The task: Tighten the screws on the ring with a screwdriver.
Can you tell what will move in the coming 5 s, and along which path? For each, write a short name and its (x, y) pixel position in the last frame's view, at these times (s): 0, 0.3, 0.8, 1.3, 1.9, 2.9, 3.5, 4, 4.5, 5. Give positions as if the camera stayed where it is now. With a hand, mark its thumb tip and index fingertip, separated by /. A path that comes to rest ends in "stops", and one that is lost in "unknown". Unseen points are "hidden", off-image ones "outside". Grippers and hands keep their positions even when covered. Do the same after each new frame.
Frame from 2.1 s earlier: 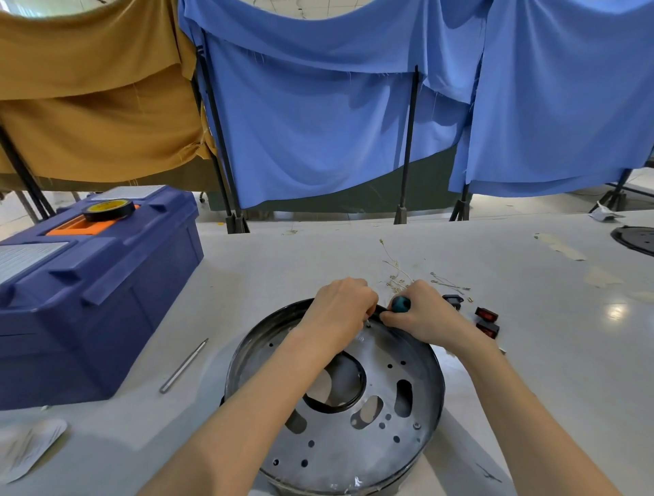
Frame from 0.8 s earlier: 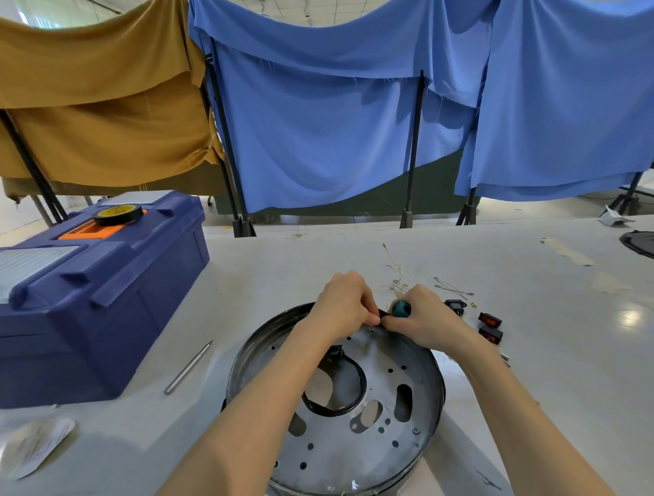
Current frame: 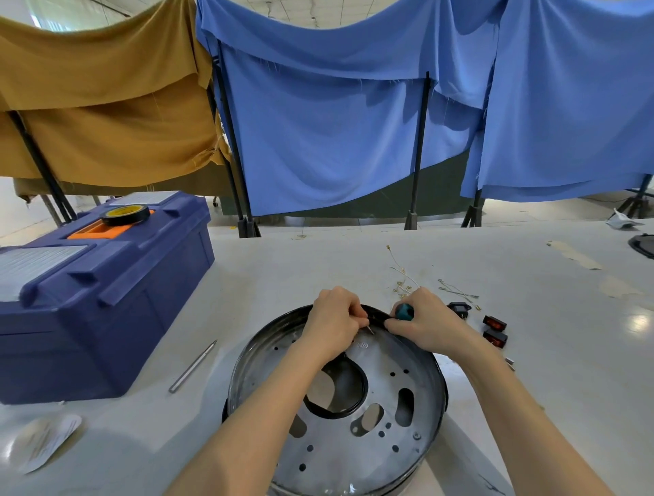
round metal plate with black plastic ring: (337, 403) (337, 403) (337, 403) (335, 403) (335, 402) (338, 402) (341, 399) (334, 392) (337, 395) (320, 349)
teal-handled screwdriver: (405, 312) (404, 312) (403, 313) (403, 312) (403, 312) (404, 313) (395, 307) (397, 299) (408, 300) (405, 256)
left hand: (363, 319)/(365, 322) (365, 322)/(369, 319) (363, 316)/(371, 313) (363, 317)/(371, 313) (364, 320)/(379, 311) (353, 334)/(369, 310) (341, 350)/(350, 318) (342, 334)/(344, 302) (364, 328)/(338, 346) (343, 284)/(353, 276)
right hand: (390, 322)/(409, 330) (388, 323)/(406, 330) (389, 325)/(411, 333) (387, 324)/(408, 331) (389, 324)/(408, 331) (385, 323)/(409, 332) (368, 327)/(403, 317) (368, 322)/(395, 311) (376, 322)/(408, 312) (374, 265)/(415, 279)

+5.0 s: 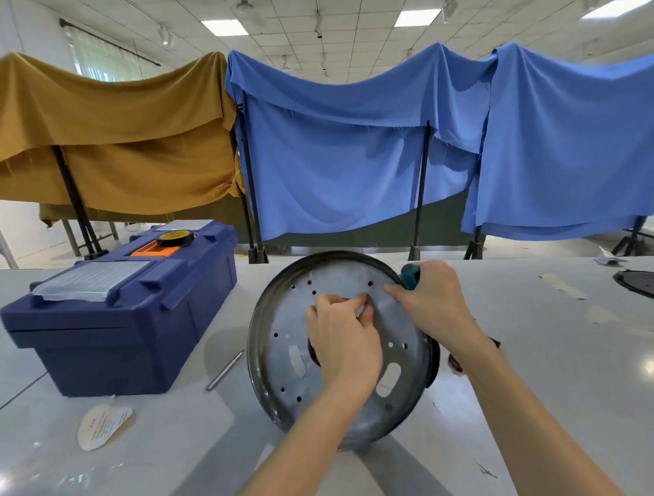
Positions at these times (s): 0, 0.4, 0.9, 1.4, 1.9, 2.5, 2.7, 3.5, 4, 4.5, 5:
round metal plate with black plastic ring: (341, 350) (330, 340) (330, 338) (336, 339) (359, 334) (320, 334) (319, 334) (331, 330) (334, 326) (333, 332) (332, 320)
teal-handled screwdriver: (410, 276) (396, 276) (409, 295) (437, 339) (448, 325) (384, 345) (374, 346) (377, 348) (378, 347) (377, 339) (373, 335)
left hand: (361, 297)/(368, 291) (368, 284)/(384, 285) (389, 313)/(387, 304) (437, 342)/(409, 313) (369, 292)/(373, 286) (302, 281)/(310, 278) (302, 286)/(311, 280) (318, 292)/(329, 286) (315, 292)/(330, 289) (312, 280)/(326, 285) (309, 286)/(322, 290)
right hand: (385, 283)/(418, 293) (374, 274)/(390, 283) (389, 290)/(397, 300) (407, 274)/(417, 306) (412, 276)/(404, 283) (335, 294)/(345, 277) (324, 298)/(345, 276) (334, 310)/(344, 281) (331, 312)/(344, 276) (327, 285)/(332, 291) (324, 302)/(318, 277)

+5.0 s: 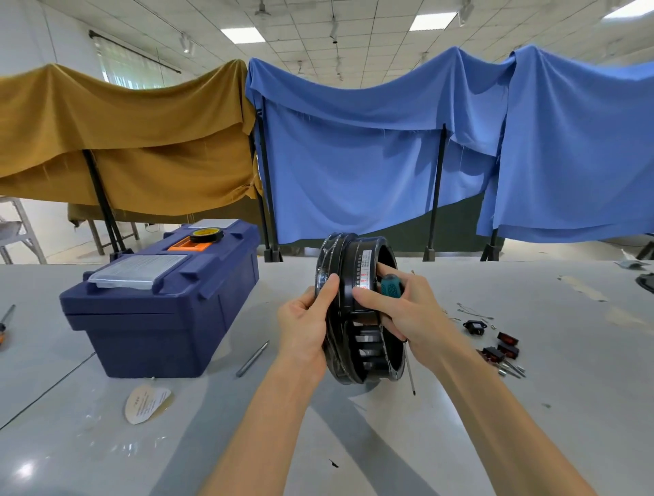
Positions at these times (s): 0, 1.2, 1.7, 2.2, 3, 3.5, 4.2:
round metal plate with black plastic ring: (359, 309) (356, 316) (365, 345) (362, 349) (356, 352) (365, 361) (368, 362)
teal-handled screwdriver: (399, 322) (384, 334) (368, 370) (352, 394) (446, 355) (514, 350) (496, 330)
left hand: (338, 278)/(348, 282) (328, 282)/(343, 290) (298, 318)/(330, 328) (289, 336)/(323, 345) (287, 334)/(319, 351) (298, 338)/(326, 338) (300, 340)/(328, 341)
right hand: (353, 291)/(346, 269) (342, 299)/(338, 283) (323, 336)/(314, 326) (300, 363)/(295, 346) (400, 321)/(405, 327) (515, 373)/(516, 368) (486, 340)/(490, 343)

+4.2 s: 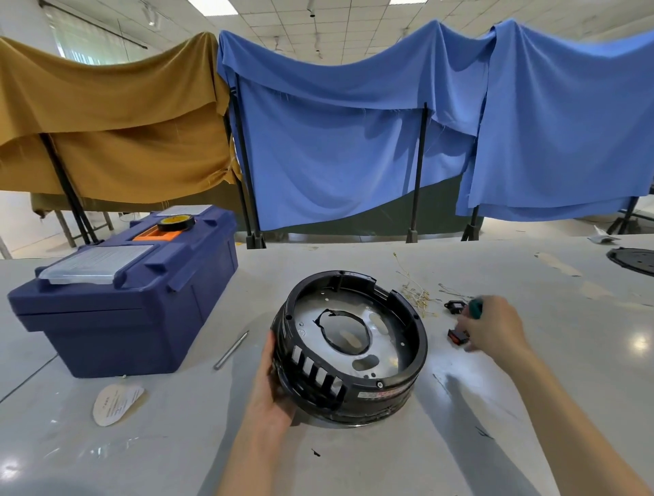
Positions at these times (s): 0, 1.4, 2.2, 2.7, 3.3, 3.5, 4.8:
round metal plate with black plastic ring: (349, 348) (350, 346) (350, 347) (310, 305) (310, 301) (324, 300) (336, 334)
teal-handled screwdriver: (476, 309) (322, 297) (324, 323) (357, 288) (381, 325) (396, 332) (414, 384)
left hand: (278, 329)/(309, 328) (283, 325)/(308, 324) (283, 327)/(308, 327) (283, 264)/(290, 264) (314, 251)/(317, 265) (338, 246)/(336, 263) (388, 359)/(382, 354)
right hand: (466, 319)/(470, 322) (298, 310)/(301, 308) (314, 327)/(294, 303) (320, 276)/(310, 262) (352, 294)/(343, 282) (367, 297)/(359, 285) (397, 363)/(401, 350)

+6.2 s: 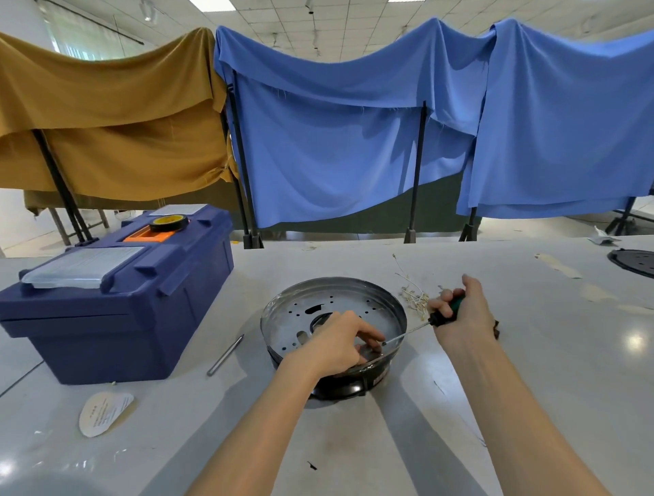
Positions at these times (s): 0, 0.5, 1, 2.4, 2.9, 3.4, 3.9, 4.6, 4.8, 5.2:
round metal plate with black plastic ring: (333, 333) (334, 335) (337, 361) stops
teal-handled screwdriver: (434, 319) (413, 306) (421, 315) (412, 320) (416, 323) (407, 322) (411, 322) (408, 325) (404, 324) (425, 327)
small silver screw: hidden (383, 358) (402, 379) stops
left hand: (361, 355)/(382, 337) (369, 362)/(381, 332) (391, 386)/(394, 348) (390, 395)/(405, 355) (405, 370)/(409, 353) (409, 360)/(407, 361) (414, 360)/(411, 356) (411, 359)/(403, 357) (410, 359)/(403, 359) (428, 348)/(421, 342)
right hand: (458, 275)/(457, 292) (416, 251)/(415, 276) (410, 258)/(421, 285) (416, 269)/(406, 289) (412, 290)/(422, 284) (415, 287)/(397, 283) (408, 290)/(402, 281) (416, 285)/(398, 274) (408, 290)/(391, 282) (421, 285)/(429, 291)

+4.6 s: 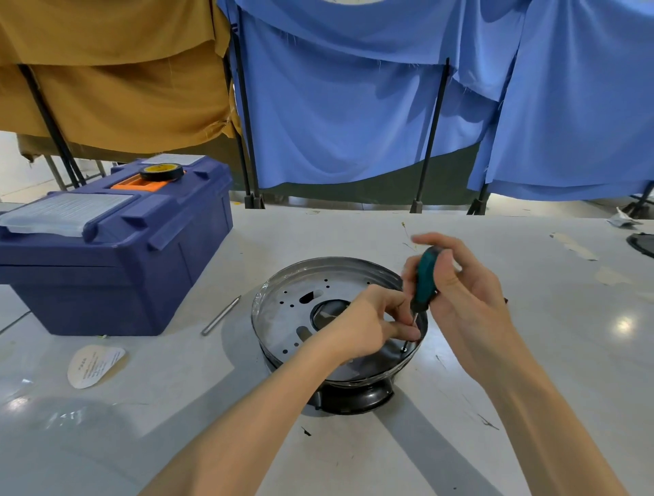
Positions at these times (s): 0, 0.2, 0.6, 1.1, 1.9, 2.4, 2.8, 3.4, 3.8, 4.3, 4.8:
teal-handled screwdriver: (421, 297) (417, 295) (439, 299) (428, 298) (421, 292) (418, 283) (427, 286) (442, 301) (425, 295) (425, 291) (436, 294)
left hand: (418, 332)/(410, 330) (417, 332)/(409, 331) (438, 322)/(430, 315) (386, 344)/(398, 330) (404, 339)/(407, 311) (427, 292)/(434, 288) (428, 299)/(440, 295) (438, 313)/(449, 308) (420, 300)/(440, 307) (423, 296)/(437, 307) (432, 306)/(445, 312)
right hand: (436, 254)/(415, 240) (426, 258)/(406, 249) (440, 254)/(447, 262) (403, 266)/(429, 270) (410, 242)/(436, 269) (399, 248)/(423, 258) (416, 247)/(440, 257) (430, 247)/(456, 282) (412, 260)/(428, 275) (419, 252)/(407, 237) (436, 266)/(442, 259)

